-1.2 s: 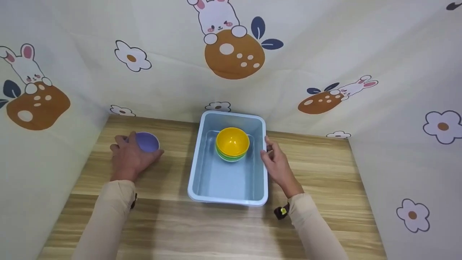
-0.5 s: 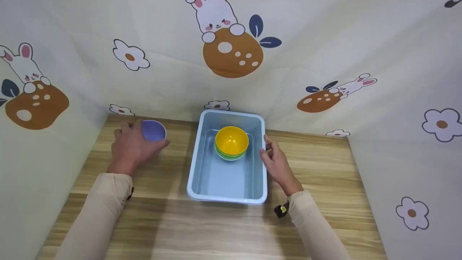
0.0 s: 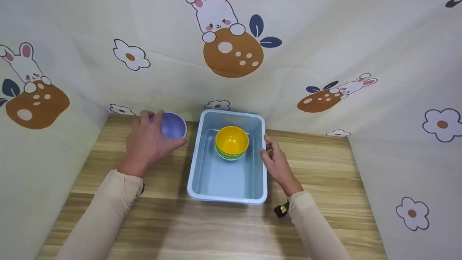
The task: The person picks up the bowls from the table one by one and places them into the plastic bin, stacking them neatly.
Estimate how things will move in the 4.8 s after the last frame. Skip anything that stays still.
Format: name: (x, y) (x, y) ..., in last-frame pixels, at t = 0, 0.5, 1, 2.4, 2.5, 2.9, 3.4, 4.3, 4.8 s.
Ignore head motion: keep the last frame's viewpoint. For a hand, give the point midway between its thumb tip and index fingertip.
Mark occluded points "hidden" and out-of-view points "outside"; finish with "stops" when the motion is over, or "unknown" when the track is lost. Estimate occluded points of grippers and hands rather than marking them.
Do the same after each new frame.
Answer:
purple plastic bowl: (170, 127) (183, 118) (204, 117) (238, 118) (239, 118) (239, 123) (237, 128) (235, 133) (235, 135)
left hand: (172, 127) (188, 118) (207, 118) (241, 119) (241, 120) (241, 123) (239, 128) (238, 132) (237, 135)

